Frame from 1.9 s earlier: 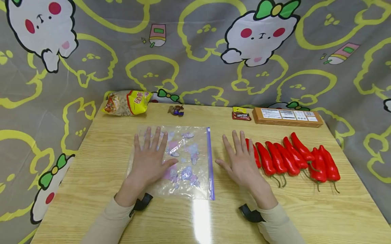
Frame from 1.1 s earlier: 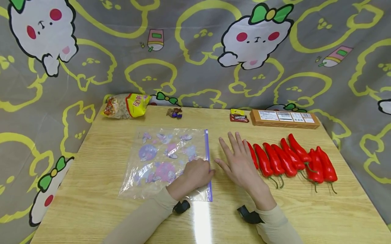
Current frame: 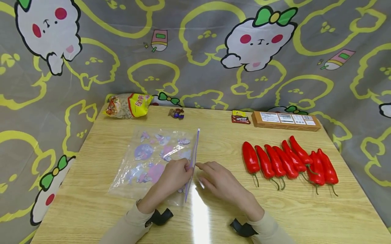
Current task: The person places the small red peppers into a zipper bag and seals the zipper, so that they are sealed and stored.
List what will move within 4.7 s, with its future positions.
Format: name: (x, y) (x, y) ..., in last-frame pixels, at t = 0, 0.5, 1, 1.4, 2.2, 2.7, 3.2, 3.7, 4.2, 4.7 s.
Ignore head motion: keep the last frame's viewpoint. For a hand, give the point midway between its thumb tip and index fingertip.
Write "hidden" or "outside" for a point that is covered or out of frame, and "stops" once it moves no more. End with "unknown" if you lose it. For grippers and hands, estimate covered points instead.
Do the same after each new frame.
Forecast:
clear zipper bag with purple zip: (156, 165) (158, 164) (163, 165) (162, 167) (152, 168) (152, 168) (148, 170) stops
red pepper: (250, 158) (250, 158) (250, 158) (250, 158) (249, 157) (245, 156) (203, 161) (194, 165) (184, 165) (180, 167)
left hand: (196, 171) (188, 160) (174, 157) (186, 158) (186, 159) stops
right hand: (204, 171) (205, 174) (212, 172) (212, 171) (258, 157) (254, 163) (222, 161) (211, 165) (196, 164) (197, 163)

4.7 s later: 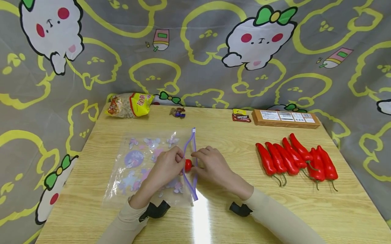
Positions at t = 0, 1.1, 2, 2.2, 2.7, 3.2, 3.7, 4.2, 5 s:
red pepper: (266, 160) (256, 153) (193, 155) (187, 155) (181, 158) (182, 162) stops
red pepper: (277, 159) (277, 159) (277, 159) (277, 159) (277, 159) (277, 159) (271, 155) (230, 158) (183, 181)
right hand: (199, 161) (266, 157) (209, 157) (203, 156) (197, 159) (252, 149) (283, 161) (246, 157) (204, 177)

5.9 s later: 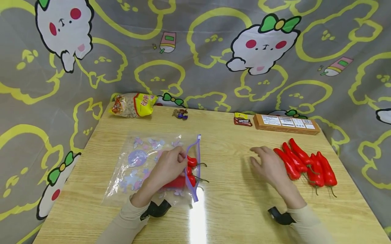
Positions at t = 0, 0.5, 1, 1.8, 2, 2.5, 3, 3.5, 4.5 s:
red pepper: (289, 164) (283, 157) (273, 156) (203, 155) (193, 153) (181, 150) stops
red pepper: (295, 159) (295, 159) (295, 159) (295, 159) (295, 159) (295, 159) (295, 159) (285, 154) (226, 157)
right hand: (250, 155) (293, 163) (284, 161) (217, 157) (210, 155) (200, 153) (225, 148) (293, 156) (241, 159)

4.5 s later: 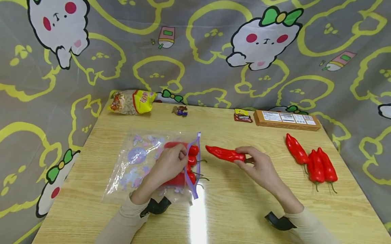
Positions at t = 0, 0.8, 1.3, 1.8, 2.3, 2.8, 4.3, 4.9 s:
red pepper: (226, 155) (186, 160) (174, 158) (174, 158) (174, 158) (174, 158) hidden hidden
red pepper: (297, 150) (297, 150) (297, 150) (297, 150) (294, 145) (287, 148) (183, 149) (179, 145)
right hand: (242, 156) (200, 160) (193, 162) (273, 141) (299, 152) (295, 150) (202, 150) (211, 149)

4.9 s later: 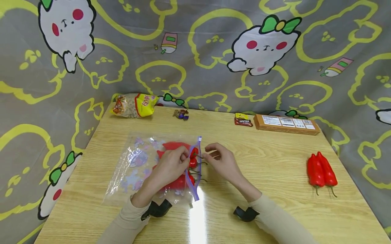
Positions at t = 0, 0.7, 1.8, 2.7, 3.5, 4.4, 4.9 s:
red pepper: (316, 171) (314, 168) (287, 157) (199, 176) (176, 180) stops
right hand: (212, 152) (322, 161) (295, 162) (215, 177) (193, 176) (306, 155) (330, 173)

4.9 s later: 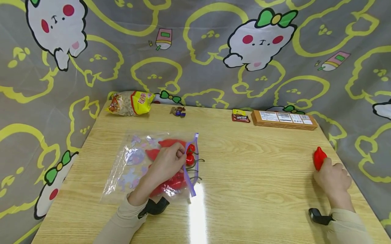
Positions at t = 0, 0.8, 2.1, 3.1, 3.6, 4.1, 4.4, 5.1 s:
clear zipper bag with purple zip: (152, 166) (152, 166) (151, 167) (152, 167) (156, 170) (160, 171) (166, 172) (200, 166)
red pepper: (177, 145) (177, 145) (177, 145) (177, 145) (178, 148) (182, 150) (186, 153) hidden
red pepper: (320, 159) (249, 148) (172, 160) hidden hidden hidden hidden hidden
right hand: (328, 168) (267, 152) (199, 160) (207, 161) (222, 150) (213, 152) (222, 153) (255, 150)

